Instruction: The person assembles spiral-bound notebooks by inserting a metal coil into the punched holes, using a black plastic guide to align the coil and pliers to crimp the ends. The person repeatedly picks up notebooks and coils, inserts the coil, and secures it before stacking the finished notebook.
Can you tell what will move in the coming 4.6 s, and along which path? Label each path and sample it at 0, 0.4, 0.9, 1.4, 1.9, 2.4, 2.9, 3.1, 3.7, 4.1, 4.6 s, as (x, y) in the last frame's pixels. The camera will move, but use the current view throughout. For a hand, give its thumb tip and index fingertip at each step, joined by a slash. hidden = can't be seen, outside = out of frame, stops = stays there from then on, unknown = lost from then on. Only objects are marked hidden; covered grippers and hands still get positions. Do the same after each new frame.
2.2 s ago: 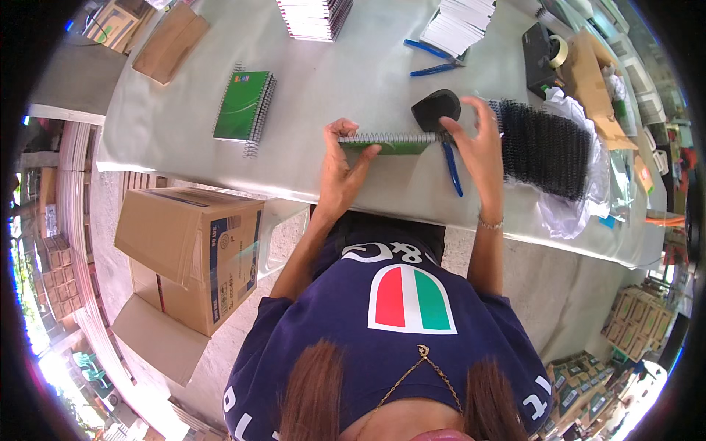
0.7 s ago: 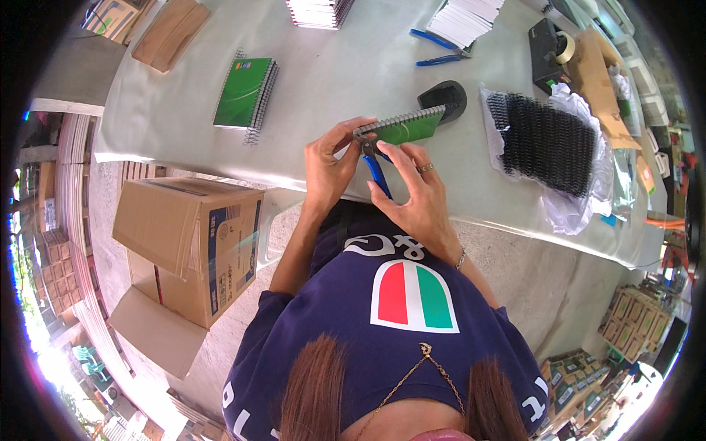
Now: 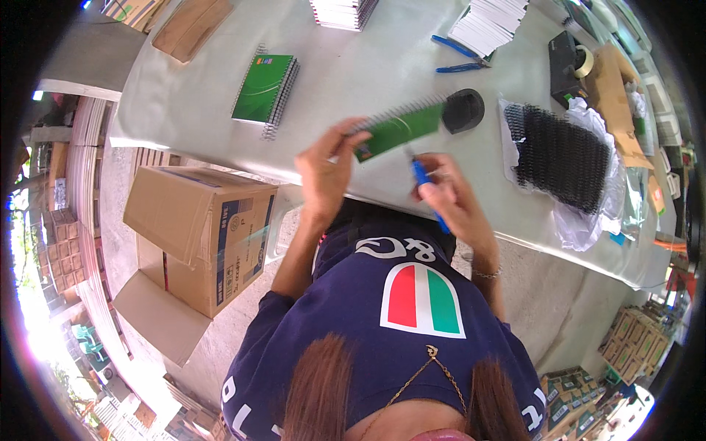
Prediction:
green spiral notebook: (399, 129) (255, 85) (261, 85) (271, 78) stops
green spiral notebook: hidden hidden hidden hidden hidden outside (460, 53) (457, 131) (400, 143) (392, 144) (390, 144)
blue-handled pliers: (424, 182) (482, 156) (483, 158) (483, 157) (498, 161) stops
left hand: (356, 136)/(357, 118) (221, 98)/(215, 95) (231, 100)/(231, 100) (232, 99)/(224, 101) (304, 85)/(255, 40) (298, 83)/(257, 39) (423, 74)/(458, 22) (424, 121)/(442, 112) (394, 146)/(400, 131) (428, 165)/(409, 139) (430, 161)/(408, 141)
right hand: (424, 186)/(416, 164) (476, 164)/(489, 144) (475, 164)/(488, 143) (476, 162)/(488, 143) (565, 31)/(567, 22) outside (523, 90)/(506, 22) (501, 139)/(517, 102) (579, 189)/(587, 191) (596, 193)/(599, 197) (603, 196)/(605, 199)

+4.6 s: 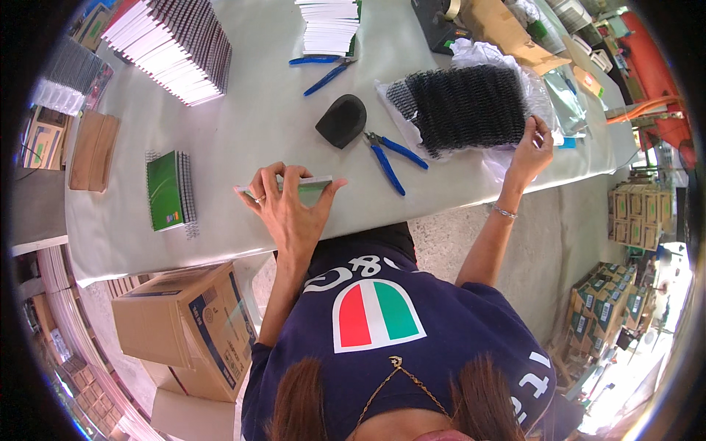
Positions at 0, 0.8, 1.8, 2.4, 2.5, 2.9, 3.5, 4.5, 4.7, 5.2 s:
black spiral coil: (534, 135) (352, 167) (347, 166) (345, 164) (344, 166) (347, 187) (350, 197) (337, 166) (334, 164) (362, 192)
left hand: (335, 184)/(305, 178) (334, 179)/(311, 177) (335, 181)/(321, 173) (333, 182)/(322, 172) (331, 186)/(324, 175) (327, 206)/(330, 194) (328, 212)/(325, 198) (299, 184)/(289, 164) (297, 179)/(266, 159) (298, 194)/(256, 175)
right hand: (528, 117)/(532, 118) (348, 174)/(346, 162) (347, 171)/(341, 159) (347, 167)/(341, 158) (347, 170)/(340, 161) (351, 188)/(341, 181) (355, 198)/(342, 190) (337, 171)/(335, 157) (334, 167)/(335, 157) (338, 146)/(346, 122)

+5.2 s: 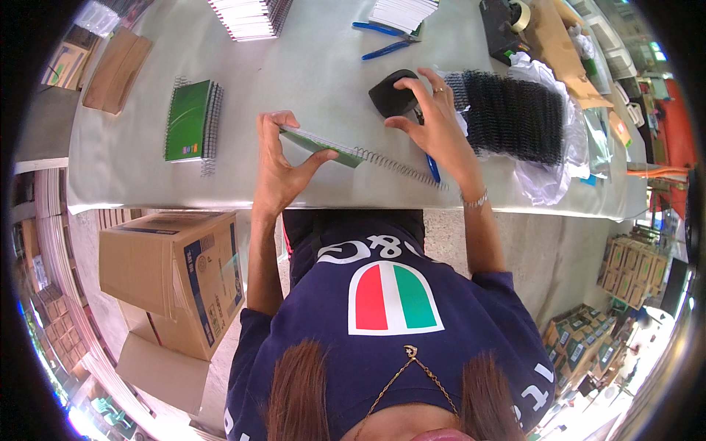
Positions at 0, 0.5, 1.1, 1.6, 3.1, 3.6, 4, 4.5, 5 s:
green spiral notebook: (321, 147) (315, 150) (312, 147) (323, 152) (353, 134) (350, 151) (344, 149) (354, 145) (352, 140)
blue-handled pliers: (431, 162) (431, 162) (431, 162) hidden (431, 148) (371, 163) (369, 155) (343, 182) (338, 186)
black plastic guide: (394, 94) (369, 140) (351, 141) (353, 122) (371, 98) stops
black spiral coil: (399, 169) (372, 181) (376, 183) (364, 176) (359, 122) (351, 123) (349, 128) (355, 131) (348, 126)
left hand: (333, 154)/(295, 124) (337, 162)/(292, 125) (333, 163)/(294, 125) (329, 163)/(299, 128) (318, 139)/(313, 133) (321, 143)/(314, 139) (319, 147)/(309, 144) (322, 156)/(322, 143) (314, 160)/(315, 141)
right hand: (386, 117)/(399, 97) (379, 157)/(378, 151) (361, 166)/(370, 158) (354, 154)/(371, 144) (426, 164)/(443, 132) (356, 181)/(372, 141) (352, 169)/(369, 133) (339, 198)/(345, 156) (338, 200)/(339, 162)

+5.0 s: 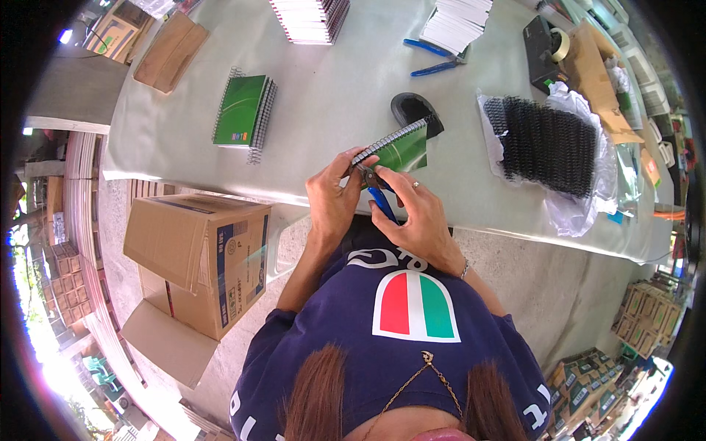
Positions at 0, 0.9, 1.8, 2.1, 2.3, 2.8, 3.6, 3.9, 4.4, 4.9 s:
green spiral notebook: (395, 150) (374, 157) (240, 116) (244, 123) (243, 126) (243, 105) stops
green spiral notebook: hidden hidden outside outside outside outside outside outside outside (376, 146)
blue-handled pliers: (377, 191) (431, 191) (468, 155) (468, 155) (468, 153) (468, 155) (471, 165) stops
black spiral coil: (393, 137) (372, 134) (249, 105) (255, 112) stops
left hand: (357, 164)/(360, 147) (349, 161)/(341, 146) (248, 62)/(266, 57) (261, 71)/(277, 72) (261, 73)/(279, 72) (281, 101)/(240, 68) (280, 96)/(233, 63) (278, 85)/(235, 45) (418, 69)/(446, 10) (360, 141)/(365, 134)
right hand: (375, 205)/(381, 169) (418, 193)/(416, 169) (459, 160)/(473, 139) (459, 160)/(473, 140) (459, 160)/(472, 139) (457, 160)/(472, 139) outside outside (513, 19)/outside (573, 168)/(587, 163)

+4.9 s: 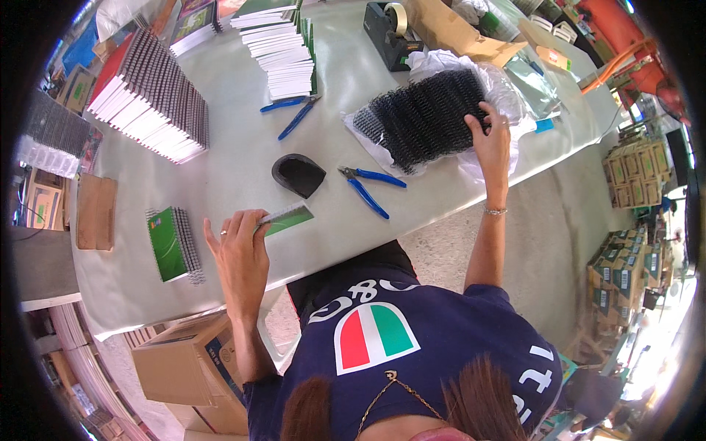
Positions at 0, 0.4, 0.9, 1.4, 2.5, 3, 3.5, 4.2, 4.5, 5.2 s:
green spiral notebook: (278, 220) (282, 228) (278, 231) (280, 233) (279, 228) (270, 223) (266, 231) (268, 232) (272, 233) (280, 232)
black plastic guide: (299, 175) (299, 175) (299, 175) (299, 175) (299, 175) (299, 175) (306, 175) (308, 200) (333, 198) (308, 216)
black spiral coil: hidden (489, 123) (496, 119) (332, 198) (324, 206) (328, 215) (337, 230) (336, 224) (345, 230) (349, 233)
left hand: (262, 225)/(262, 217) (274, 241)/(278, 221) (331, 218)/(295, 218) (324, 217)/(297, 220) (316, 217)/(295, 212) (304, 221)/(261, 212) (294, 231)/(249, 218) (300, 228)/(254, 215) (300, 230)/(259, 217) (305, 233)/(261, 213)
right hand: (467, 118)/(477, 104) (478, 121)/(485, 116) (491, 110)/(493, 103) (332, 204)/(326, 193) (329, 210)/(321, 202) (326, 212)/(325, 205) (323, 192)/(313, 174) (315, 215)/(318, 193) (346, 213)/(332, 203) (321, 230)/(322, 213)

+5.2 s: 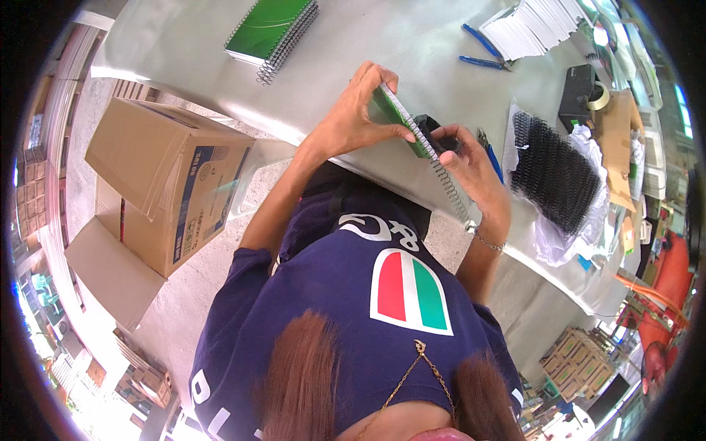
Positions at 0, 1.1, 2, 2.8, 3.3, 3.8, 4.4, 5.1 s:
green spiral notebook: (402, 119) (405, 128) (418, 121) (428, 127) (430, 125) (430, 119) (382, 70) (266, 23)
blue-handled pliers: (490, 154) (490, 154) (490, 154) (482, 169) (400, 152) (398, 154) (489, 158) (485, 153)
black plastic guide: (434, 135) (428, 114) (449, 100) (455, 97) stops
black spiral coil: (446, 182) (428, 159) (426, 117) (437, 126) (440, 119) (438, 108) (386, 35) (246, 10)
left hand: (408, 141)/(395, 87) (409, 150)/(402, 82) (416, 126)/(394, 79) (408, 117)/(402, 104) (395, 119)/(402, 104) (387, 123)/(400, 103) (336, 62)/(330, 44) (226, 33)/(226, 39)
right hand: (435, 156)/(432, 142) (431, 137)/(444, 133) (463, 107)/(477, 97) (461, 172)/(497, 150) (387, 160)/(412, 132) (385, 162)/(410, 132) (480, 158)/(486, 148) (479, 150)/(496, 137)

